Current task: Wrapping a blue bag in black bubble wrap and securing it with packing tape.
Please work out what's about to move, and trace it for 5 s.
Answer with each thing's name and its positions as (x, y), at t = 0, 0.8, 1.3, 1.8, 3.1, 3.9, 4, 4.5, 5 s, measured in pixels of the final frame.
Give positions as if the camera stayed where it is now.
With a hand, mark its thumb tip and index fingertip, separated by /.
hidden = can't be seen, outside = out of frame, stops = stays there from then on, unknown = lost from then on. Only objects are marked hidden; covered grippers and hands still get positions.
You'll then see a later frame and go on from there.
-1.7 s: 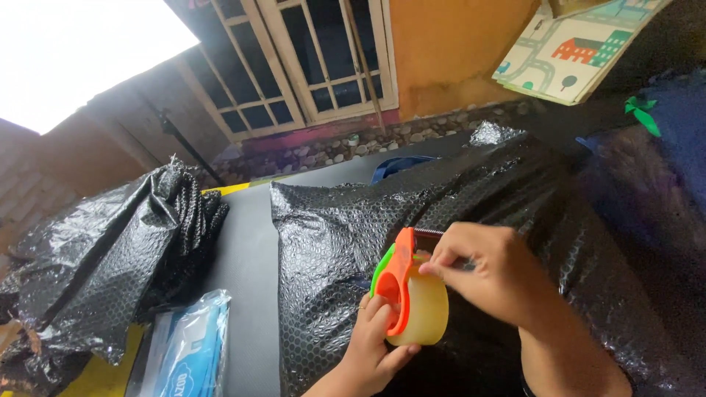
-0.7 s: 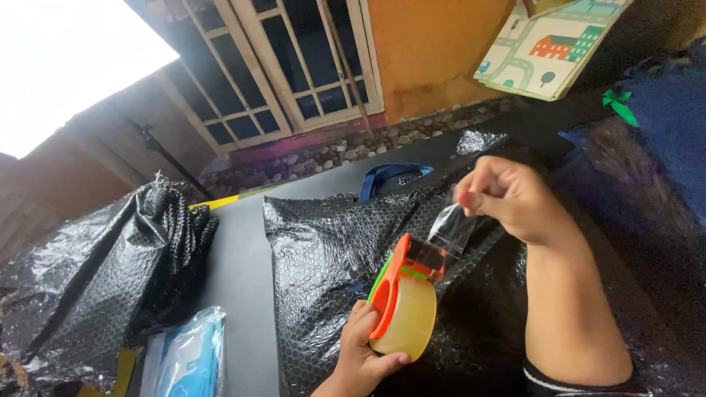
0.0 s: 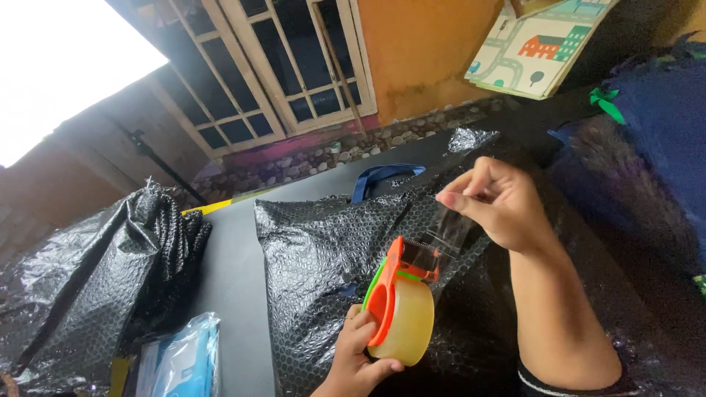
orange tape dispenser with tape roll: (399, 304) (386, 307) (369, 321) (151, 345) (162, 393) stops
blue bag in black bubble wrap: (450, 285) (450, 285) (450, 285) (436, 286) (434, 293) (443, 292) stops
strip of clear tape: (450, 228) (407, 249) (413, 256) (399, 273) stops
left hand: (401, 365)/(388, 346) (378, 360)/(377, 347) (349, 392)/(351, 349) (112, 391)/(141, 350) (248, 367)/(247, 386) (408, 374)/(366, 304) (408, 374)/(367, 314) outside outside
right hand: (445, 198)/(476, 199) (386, 238)/(404, 235) (403, 222)/(422, 222) (380, 242)/(399, 240) (375, 243)/(388, 243) (383, 236)/(395, 234) stops

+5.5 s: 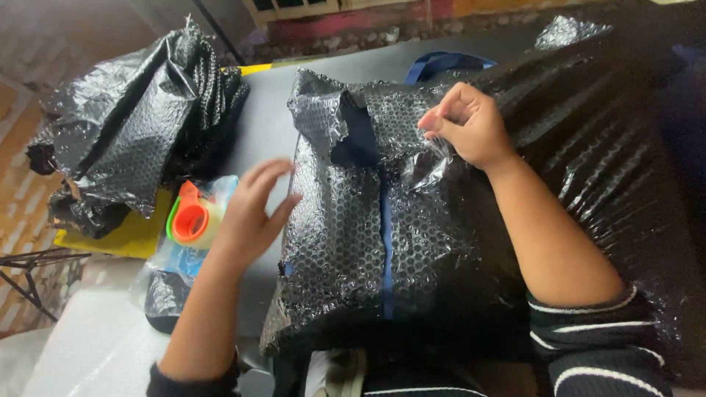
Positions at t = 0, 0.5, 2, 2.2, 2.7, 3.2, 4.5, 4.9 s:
blue bag in black bubble wrap: (469, 198) (471, 191) (453, 183) (455, 188) (459, 194) (451, 202) (450, 194) (450, 194)
strip of clear tape: (435, 163) (434, 162) (420, 164) (417, 166) (398, 175) (392, 155) (382, 134) (376, 139)
left hand: (300, 199)/(294, 166) (392, 185)/(383, 145) (394, 183)/(392, 138) (414, 209)/(399, 140) (409, 219)/(404, 154) (407, 217)/(404, 152) (363, 137)/(368, 136) (349, 143)/(357, 142)
right hand: (423, 116)/(440, 117) (424, 120)/(442, 115) (408, 130)/(422, 128) (406, 131)/(420, 130) (394, 158)/(398, 156) (385, 153)/(380, 146) (397, 129)/(404, 116) (391, 136)/(396, 125)

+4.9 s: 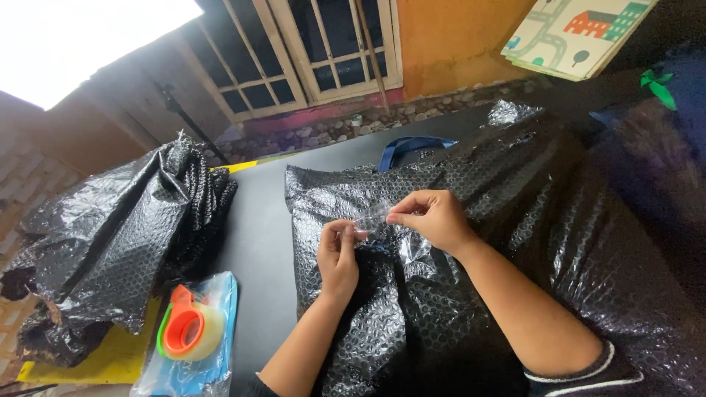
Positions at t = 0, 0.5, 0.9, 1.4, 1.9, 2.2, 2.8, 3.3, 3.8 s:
blue bag in black bubble wrap: (452, 267) (452, 267) (452, 267) (452, 267) (461, 284) (457, 292) (463, 283) (470, 277) (476, 271)
strip of clear tape: (372, 222) (377, 223) (380, 224) (383, 168) (384, 197) (394, 185) (373, 187) (378, 181) (372, 207)
left hand: (347, 228)/(353, 226) (351, 231)/(358, 232) (371, 237)/(363, 219) (352, 292)/(339, 244) (392, 318)/(366, 244) (396, 318)/(371, 245) (377, 299)/(380, 257) (374, 272)/(370, 233) (382, 288)/(373, 257)
right hand: (385, 218)/(388, 208) (387, 212)/(411, 179) (390, 220)/(389, 215) (419, 258)/(398, 176) (425, 248)/(395, 198) (416, 248)/(405, 193) (373, 258)/(376, 197) (379, 267)/(383, 194) (376, 241)/(376, 208)

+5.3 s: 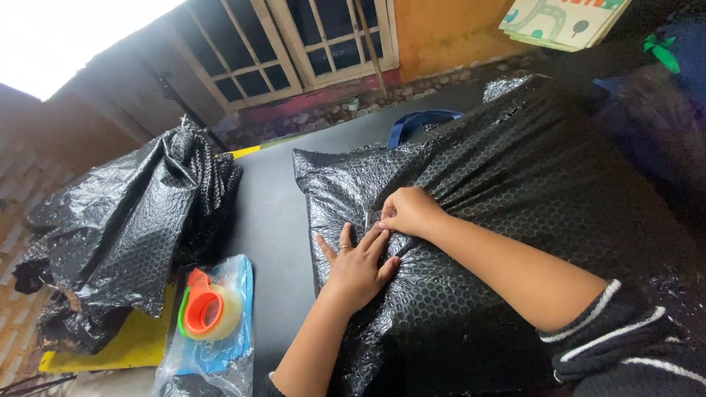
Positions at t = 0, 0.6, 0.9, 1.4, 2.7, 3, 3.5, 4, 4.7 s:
left hand: (395, 260)/(385, 234) (395, 261)/(386, 233) (397, 260)/(387, 232) (377, 232)/(356, 217) (376, 257)/(377, 230) (378, 256)/(372, 226) (377, 255)/(369, 225) (378, 255)/(378, 227) (358, 364)/(317, 309)
right hand: (383, 223)/(383, 219) (388, 222)/(388, 215) (399, 227)/(390, 225) (393, 223)/(384, 220) (382, 292)/(376, 225) (380, 299)/(376, 224) (390, 289)/(385, 219) (390, 279)/(386, 210) (589, 341)/(582, 322)

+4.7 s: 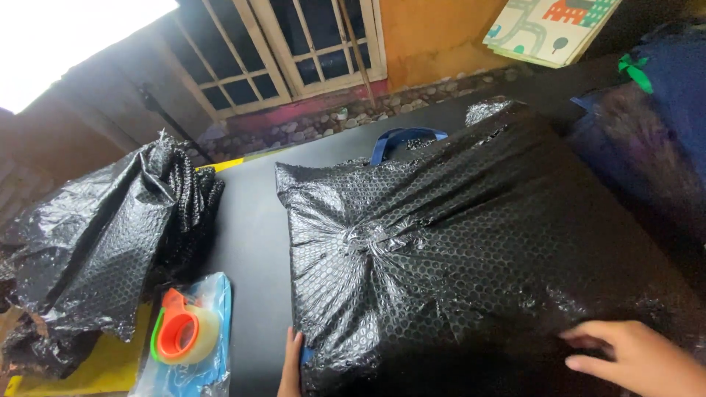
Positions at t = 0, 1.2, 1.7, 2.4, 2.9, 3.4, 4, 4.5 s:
orange tape dispenser with tape roll: (183, 332) (183, 332) (183, 332) (183, 332) (183, 332) (188, 328) (297, 335) (445, 330)
blue bag in black bubble wrap: (463, 254) (430, 200) (430, 203) (433, 200) (429, 206) stops
left hand: (339, 386)/(298, 328) (404, 312)/(393, 285) (416, 286)/(419, 273) (408, 293)/(416, 284) (331, 293)/(340, 293) (213, 316)/(150, 304) (318, 382)/(263, 324) (455, 381)/(417, 310)
right hand: (569, 361)/(562, 341) (451, 275)/(447, 263) (454, 279)/(449, 274) (549, 251)/(530, 254) (515, 272)/(512, 292) (488, 329)/(492, 335) (486, 317)/(485, 324) (457, 299)/(462, 281)

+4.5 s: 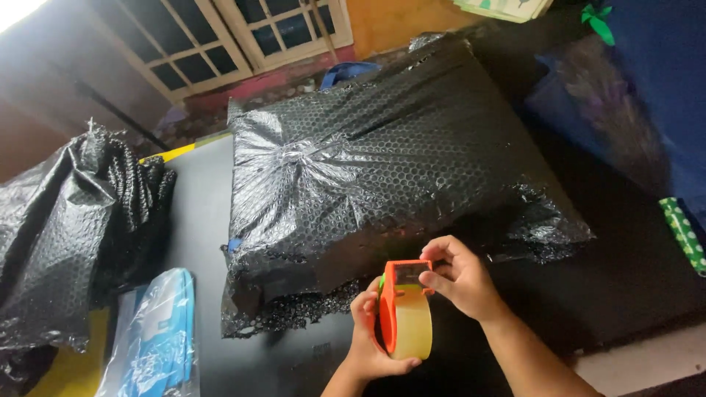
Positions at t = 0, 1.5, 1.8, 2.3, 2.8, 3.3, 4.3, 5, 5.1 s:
orange tape dispenser with tape roll: (406, 311) (416, 307) (408, 304) (413, 313) (419, 320) (418, 316) (412, 316) (403, 312) (403, 312)
strip of clear tape: hidden hidden hidden (445, 320) (468, 265) (450, 257) (564, 300) (685, 312) (681, 313)
left hand: (416, 361)/(377, 294) (418, 361)/(401, 343) (402, 352)/(413, 324) (422, 371)/(413, 334) (406, 364)/(390, 347) (405, 353)/(395, 350) (399, 352)/(403, 337) (390, 348)/(391, 336) (390, 345)/(388, 341)
right hand: (420, 277)/(424, 257) (437, 283)/(438, 264) (424, 309)/(440, 309) (452, 325)/(477, 332) (472, 247)/(497, 250) (449, 236)/(471, 242) (588, 301)/(591, 297) (700, 307)/(689, 312) (694, 303)/(681, 307)

